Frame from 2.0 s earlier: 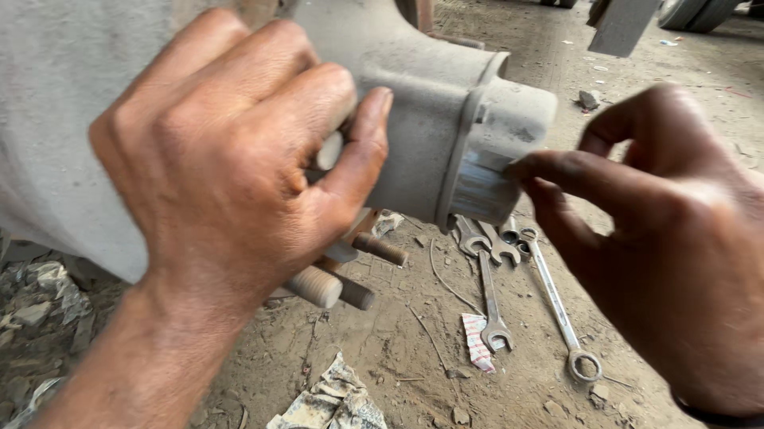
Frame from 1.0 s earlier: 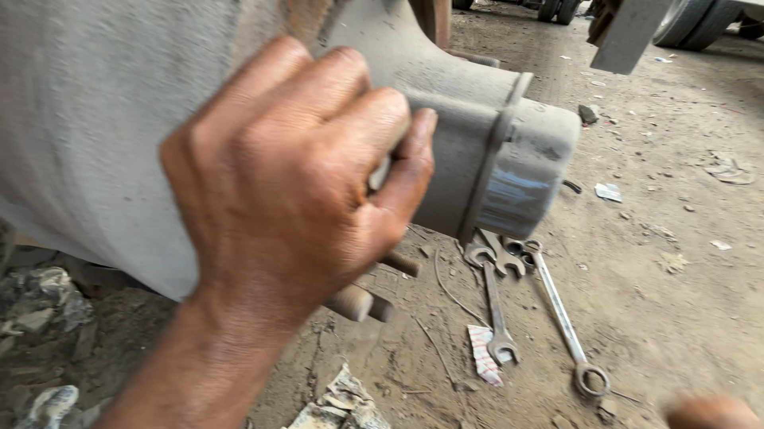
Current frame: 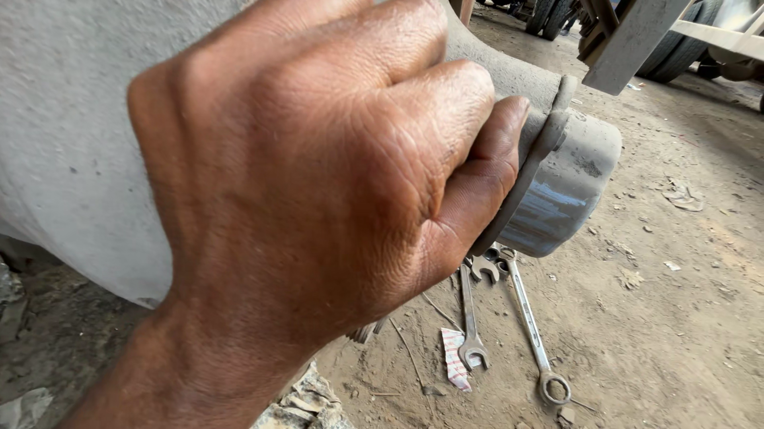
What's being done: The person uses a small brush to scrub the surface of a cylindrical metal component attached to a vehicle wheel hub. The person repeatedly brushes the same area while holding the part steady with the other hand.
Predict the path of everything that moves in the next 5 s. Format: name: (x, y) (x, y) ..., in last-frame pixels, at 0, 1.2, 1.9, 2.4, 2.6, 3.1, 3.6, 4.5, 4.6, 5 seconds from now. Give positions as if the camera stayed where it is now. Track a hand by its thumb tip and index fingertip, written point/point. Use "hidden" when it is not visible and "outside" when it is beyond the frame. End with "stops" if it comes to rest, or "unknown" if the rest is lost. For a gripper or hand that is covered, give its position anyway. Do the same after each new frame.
thin metal scraper blade with yellow marking: hidden hidden (597, 222) (615, 216) (609, 216) (555, 208) (564, 220) (551, 224) (560, 225) (583, 221)
left hand: (469, 133)/(433, 136) (534, 93)/(456, 142) (523, 81)/(425, 145) (524, 82)/(430, 145) (518, 78)/(435, 138) (503, 82)/(419, 142) (517, 79)/(425, 143) (498, 79)/(422, 139) (493, 81)/(412, 145) (506, 78)/(416, 144)
right hand: (564, 172)/(555, 156) (607, 113)/(599, 95) (628, 259)/(632, 224) (632, 246)/(642, 212) (635, 256)/(643, 219) (591, 250)/(594, 228) (587, 258)/(592, 232) (565, 259)/(575, 233) (568, 257)/(580, 229) (602, 251)/(606, 225)

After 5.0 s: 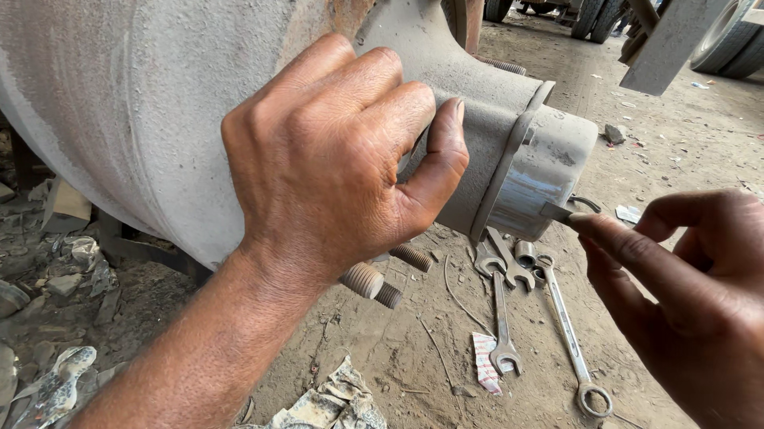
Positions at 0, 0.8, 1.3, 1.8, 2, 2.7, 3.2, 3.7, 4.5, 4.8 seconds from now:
thin metal scraper blade with yellow marking: (563, 216) (573, 183) (538, 231) (577, 196) (580, 187) (580, 186) (584, 170) (564, 206) (554, 219) (569, 185)
right hand: (582, 241)/(584, 219) (598, 215)/(599, 191) (560, 245)/(565, 224) (613, 213)/(615, 188) (604, 200)/(610, 183) (593, 195)/(581, 208) (590, 191)/(572, 212) (580, 205)/(562, 216) (561, 222)/(554, 228) (584, 195)/(574, 208)

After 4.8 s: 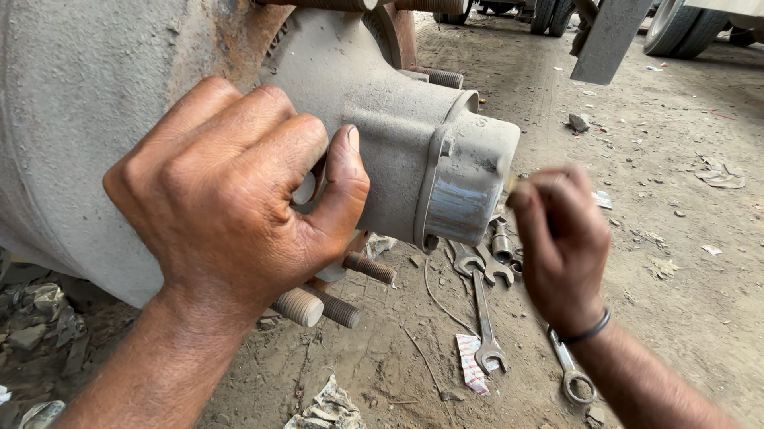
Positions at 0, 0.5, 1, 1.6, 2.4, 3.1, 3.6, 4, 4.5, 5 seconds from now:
thin metal scraper blade with yellow marking: (509, 182) (494, 228) (517, 205) (497, 178) (482, 182) (505, 186) (508, 183) (498, 186) (499, 183) (467, 166)
left hand: (346, 128)/(295, 184) (343, 129)/(291, 187) (345, 136)/(312, 179) (340, 148)/(304, 201) (341, 151)/(307, 204) (338, 141)/(307, 201) (334, 138)/(305, 204) (337, 142)/(308, 205) (340, 140)/(315, 190) (345, 141)/(317, 187)
right hand: (521, 191)/(517, 203) (494, 236)/(508, 234) (542, 221)/(554, 192) (554, 214)/(526, 201) (525, 213)/(497, 198) (539, 215)/(506, 196) (554, 216)/(539, 208) (541, 220)/(535, 202) (532, 216)/(520, 192) (519, 205)/(511, 186)

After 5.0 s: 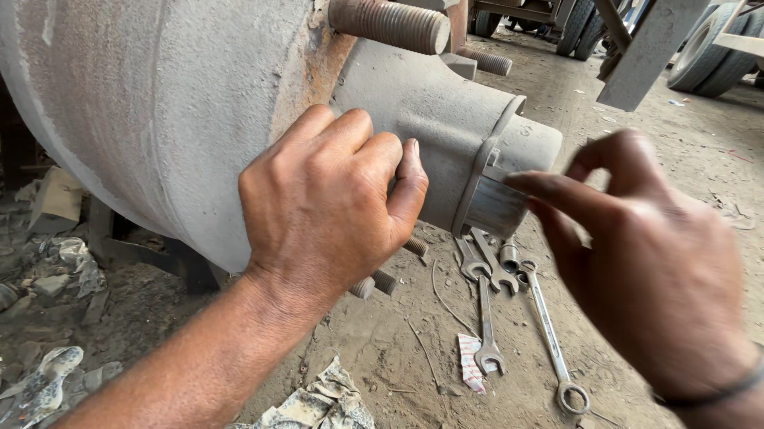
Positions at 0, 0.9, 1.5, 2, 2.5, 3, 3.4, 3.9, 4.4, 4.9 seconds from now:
thin metal scraper blade with yellow marking: (504, 178) (521, 199) (524, 192) (534, 200) (534, 204) (538, 202) (535, 200) (539, 186) (523, 213) (551, 189)
left hand: (409, 145)/(376, 183) (486, 210)/(427, 122) (451, 178)/(445, 57) (447, 174)/(420, 36) (440, 145)/(421, 43) (437, 138)/(425, 57) (417, 140)/(428, 60) stops
right hand: (549, 220)/(543, 202) (560, 239)/(546, 222) (556, 225)/(544, 206) (573, 230)/(553, 208) (561, 227)/(541, 203) (567, 226)/(550, 206) (562, 221)/(541, 199) (571, 208)/(558, 192) (549, 224)/(555, 204) (568, 205)/(576, 212)

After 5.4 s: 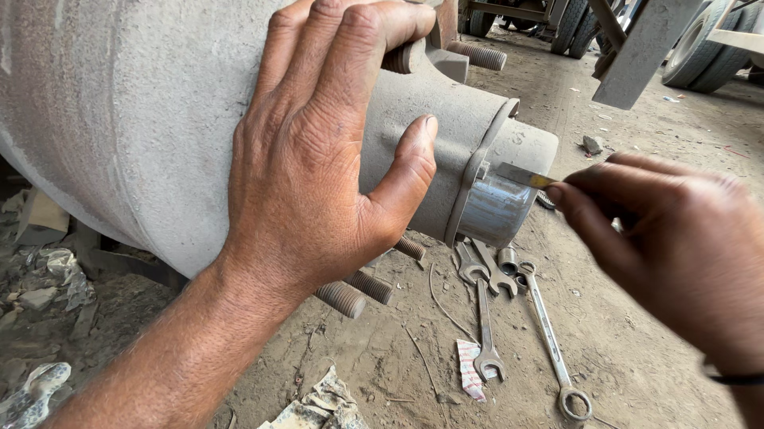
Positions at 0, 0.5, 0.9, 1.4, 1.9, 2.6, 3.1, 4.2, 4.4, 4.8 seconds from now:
thin metal scraper blade with yellow marking: (537, 181) (526, 188) (515, 202) (524, 206) (536, 191) (536, 186) (554, 167) (556, 161) (553, 167) (538, 190)
left hand: (400, 136)/(411, 48) (408, 132)/(417, 41) (419, 133)/(413, 34) (415, 135)/(414, 33) (418, 132)/(415, 37) (416, 131)/(412, 42) (422, 130)/(414, 44) (413, 127)/(421, 23) stops
right hand: (558, 206)/(568, 209) (548, 213)/(565, 227) (540, 234)/(557, 240) (547, 230)/(563, 241) (555, 221)/(569, 231) (551, 207)/(548, 210) (565, 182)/(556, 196) (562, 181)/(539, 209) (558, 183)/(532, 202) (542, 206)/(517, 230)

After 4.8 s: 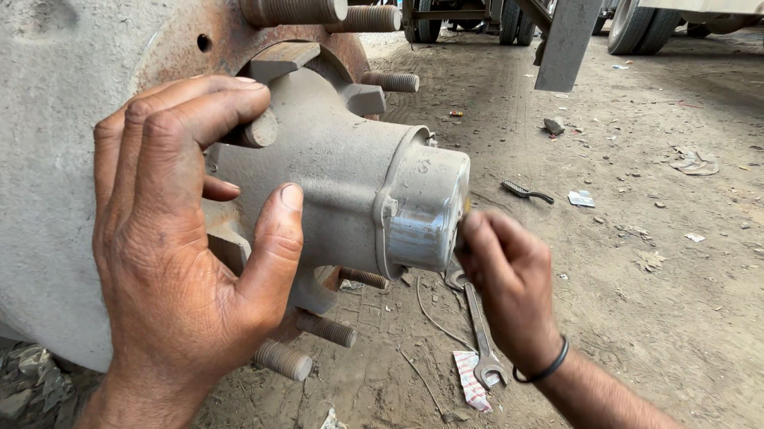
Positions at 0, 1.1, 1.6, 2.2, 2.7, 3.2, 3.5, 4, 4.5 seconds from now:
thin metal scraper blade with yellow marking: (466, 206) (474, 175) (468, 207) (476, 197) (469, 220) (466, 221) (467, 206) (464, 240) (454, 253)
right hand: (472, 223)/(457, 248) (482, 194)/(466, 218) (473, 217)/(460, 250) (482, 210)/(468, 237) (477, 240)/(472, 190) (477, 250)/(467, 200) (475, 234)/(468, 191) (472, 261)/(467, 213) (462, 281)/(461, 232)

